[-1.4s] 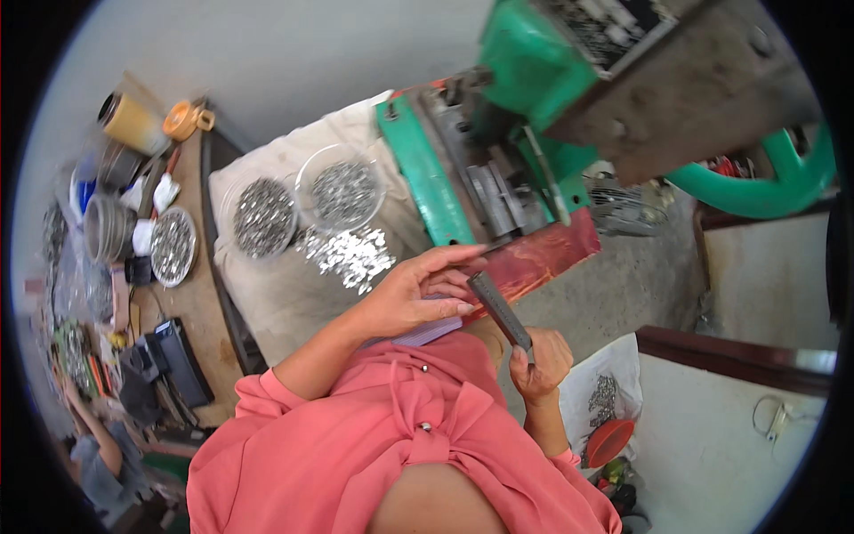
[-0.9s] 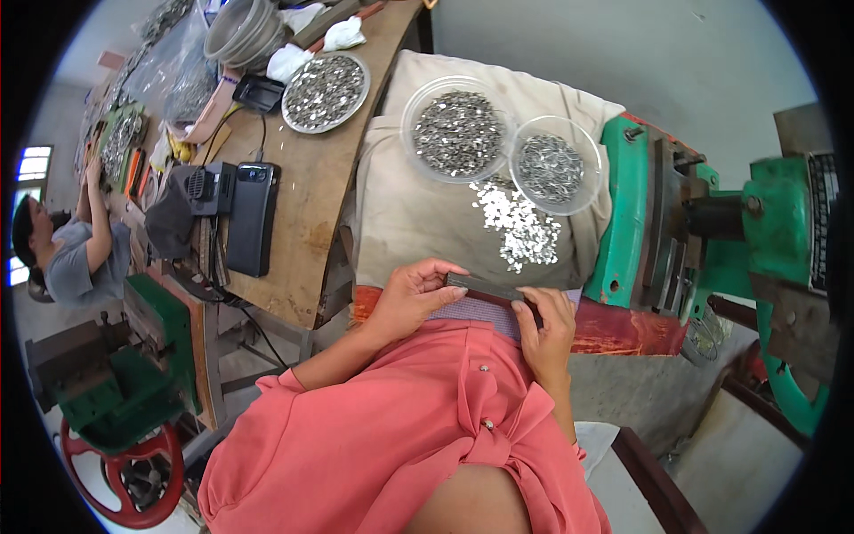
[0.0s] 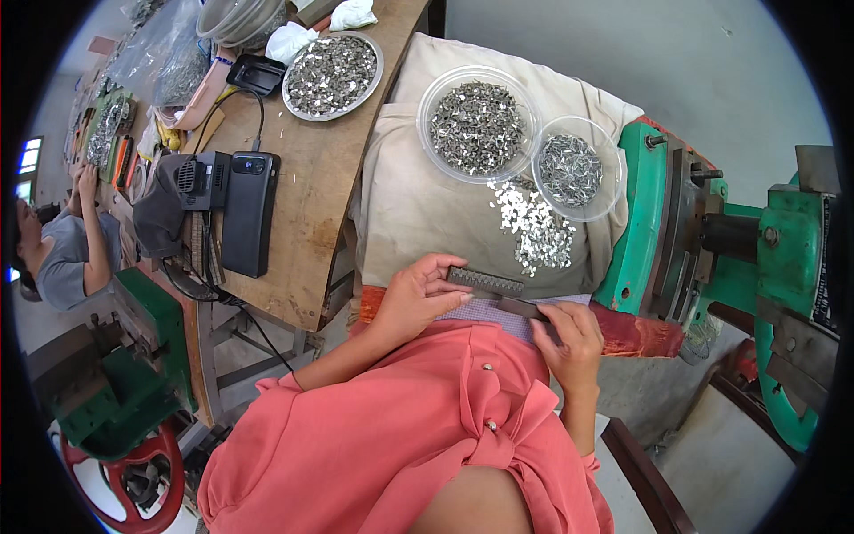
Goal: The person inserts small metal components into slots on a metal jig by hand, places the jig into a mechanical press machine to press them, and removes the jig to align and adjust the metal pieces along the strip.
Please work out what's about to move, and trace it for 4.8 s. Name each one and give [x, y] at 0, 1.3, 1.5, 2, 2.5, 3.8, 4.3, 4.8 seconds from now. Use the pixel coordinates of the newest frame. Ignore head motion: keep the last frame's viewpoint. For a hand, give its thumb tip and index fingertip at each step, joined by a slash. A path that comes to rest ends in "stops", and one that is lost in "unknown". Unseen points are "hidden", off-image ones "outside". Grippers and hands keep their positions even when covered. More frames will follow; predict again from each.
flat metal cover strip: [523, 310] [549, 319] [549, 318] [518, 296] [477, 281] [480, 285] stops
left hand: [462, 300]/[463, 263] [452, 287]/[458, 263] [452, 286]/[459, 263] [452, 290]/[456, 257] [445, 290]/[453, 260] [444, 278]/[450, 263] [444, 289]/[449, 268] [435, 300]/[453, 276]
right hand: [535, 322]/[543, 307] [549, 339]/[563, 320] [558, 338]/[569, 322] [536, 314]/[545, 298] [500, 300]/[504, 281] [510, 303]/[515, 285] [512, 304]/[521, 284] [504, 309]/[513, 292]

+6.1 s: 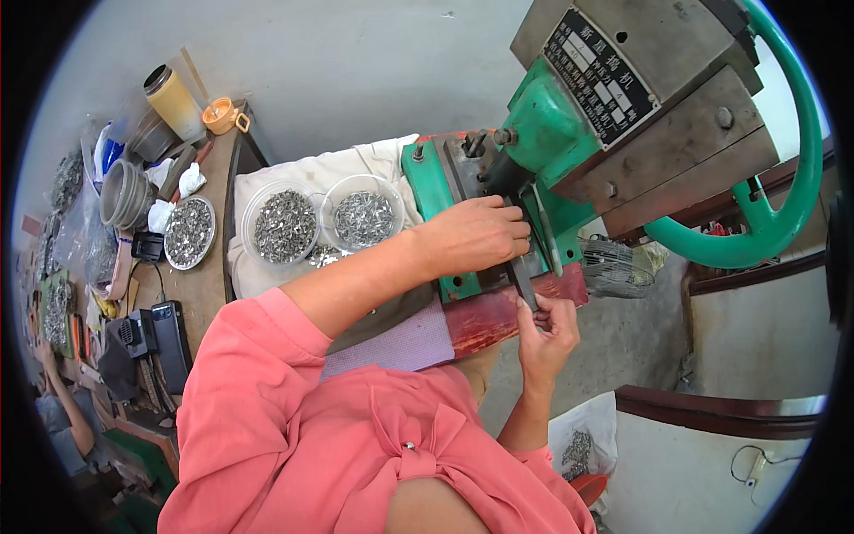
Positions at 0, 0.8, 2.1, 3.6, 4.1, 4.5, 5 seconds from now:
slotted metal jig bar: [522, 280] [508, 257] [504, 246] [504, 214] [503, 212] [503, 210] [505, 226]
flat metal cover strip: [524, 280] [511, 257] [507, 246] [507, 214] [506, 211] [505, 209] [507, 225]
steel die holder block: [510, 262] [500, 233] [500, 237] [500, 213] [498, 208] [496, 204] [499, 222]
green press handwheel: [758, 211] [758, 211] [758, 211] [775, 231] [774, 235] [769, 226] [766, 222]
left hand: [502, 255]/[505, 251] [483, 280]/[511, 254] [484, 282]/[509, 257] [493, 242]/[479, 182] unknown
right hand: [524, 303]/[536, 301] [500, 283]/[517, 277] [523, 234]/[520, 234] [820, 165]/[815, 165] unknown

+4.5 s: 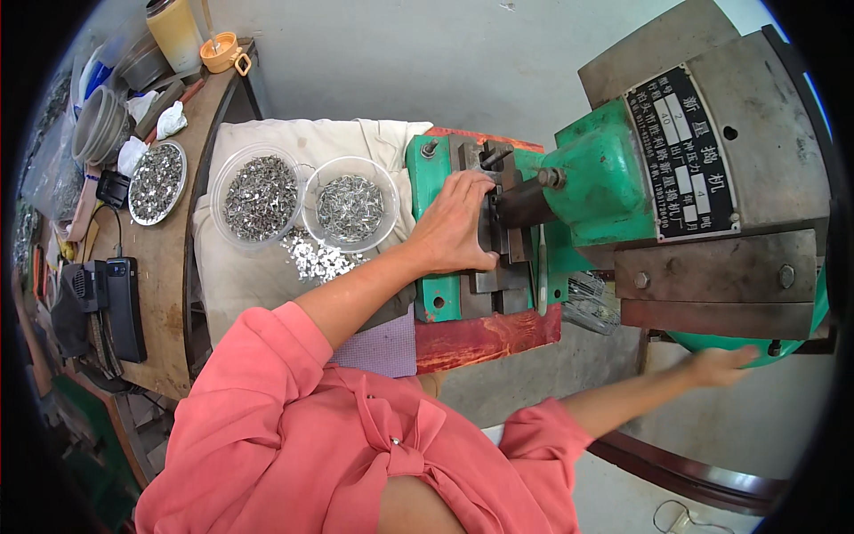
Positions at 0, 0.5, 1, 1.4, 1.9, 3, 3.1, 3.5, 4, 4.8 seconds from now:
slotted metal jig bar: [503, 234] [501, 252] [496, 281] [492, 281] [494, 281] [336, 336] [322, 335] [313, 335] [317, 334] [303, 350]
flat metal cover strip: [506, 234] [504, 252] [498, 281] [495, 281] [497, 282] [327, 341] [312, 339] [298, 337] [392, 331] [342, 337]
steel die holder block: [500, 230] [500, 251] [498, 279] stops
green press handwheel: [761, 340] [759, 335] [695, 335] stops
left hand: [489, 253]/[492, 186] [479, 278]/[484, 208] [469, 311]/[478, 240] [467, 312]/[476, 239] [459, 317]/[471, 236] [320, 340]/[326, 323] [310, 340]/[315, 323] [312, 353]/[312, 323] [311, 355]/[309, 324] [291, 334]/[313, 344]
right hand: [760, 340]/[764, 335] [776, 337]/[770, 331] [625, 309]/[638, 310] [518, 270]/[512, 271] [483, 315]/[501, 319] [367, 346]/[377, 330] [350, 347]/[360, 323] [339, 349]/[337, 331] [409, 348]/[420, 335] [322, 358]/[312, 338]

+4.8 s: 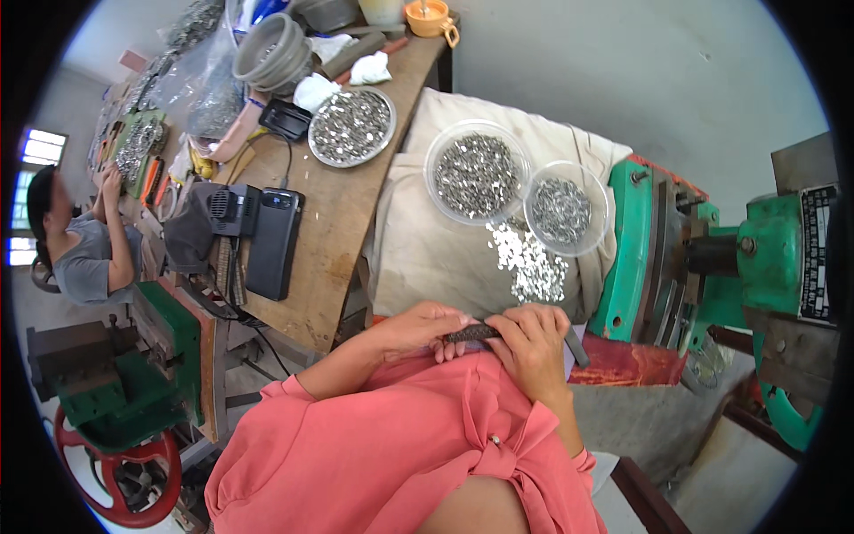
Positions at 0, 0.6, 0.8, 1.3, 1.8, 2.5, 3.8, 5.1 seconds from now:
slotted metal jig bar: [474, 332] [488, 150] [477, 163] [487, 323] [494, 152] [481, 340] [476, 337] [507, 344]
crumpled white tissue: [315, 92] [315, 92] [315, 92] [315, 92] [315, 92] [315, 92] [313, 69] hidden
left hand: [464, 314]/[478, 328] [463, 172]/[471, 152] [448, 178]/[451, 159] [467, 306]/[472, 322] [465, 175]/[470, 156] [475, 329]/[462, 343] [300, 67]/[297, 67] outside
right hand: [488, 345]/[490, 324] [517, 345]/[544, 314] [523, 354]/[551, 327] [522, 349]/[532, 341] [531, 340]/[536, 336] [490, 358]/[497, 339] [486, 349]/[496, 333] outside

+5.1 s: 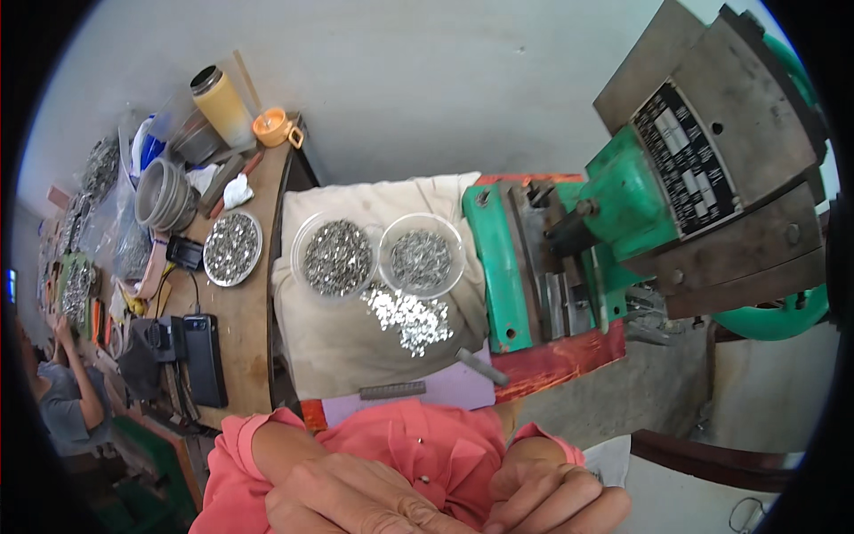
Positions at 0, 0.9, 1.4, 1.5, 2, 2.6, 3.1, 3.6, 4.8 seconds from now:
crumpled white tissue: hidden [425, 345] [419, 355] [416, 363] [423, 365] outside outside [472, 391] [249, 192]
left hand: outside [380, 400]/[388, 369] [392, 356]/[411, 322] [395, 364]/[412, 337] [394, 371]/[402, 356] outside outside [435, 448]/[444, 428] [239, 189]/[236, 183]
right hand: outside [447, 384]/[431, 359] [446, 353]/[432, 337] [443, 355]/[429, 332] [456, 364]/[443, 353] outside outside/[480, 532] [475, 413]/[461, 417] [461, 361]/[468, 337]

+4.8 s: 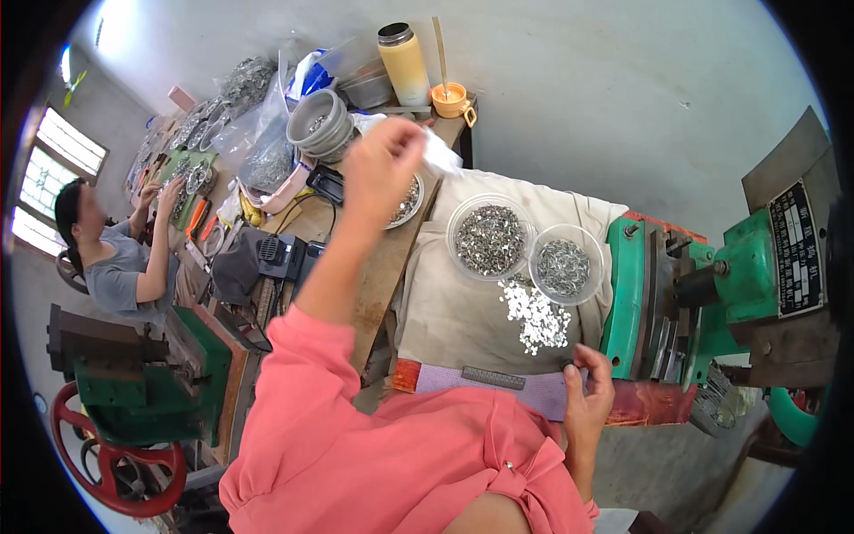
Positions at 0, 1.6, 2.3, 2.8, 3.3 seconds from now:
slotted metal jig bar: [494, 378] [494, 378] [494, 378] [494, 378] [462, 370]
crumpled white tissue: [438, 151] [392, 144] stops
left hand: [419, 145]/[416, 139] [506, 514]/[525, 517] unknown
right hand: [565, 369]/[578, 350] [533, 367]/[536, 356] [519, 356]/[525, 352] [513, 369]/[521, 367] [475, 381]/[480, 374]

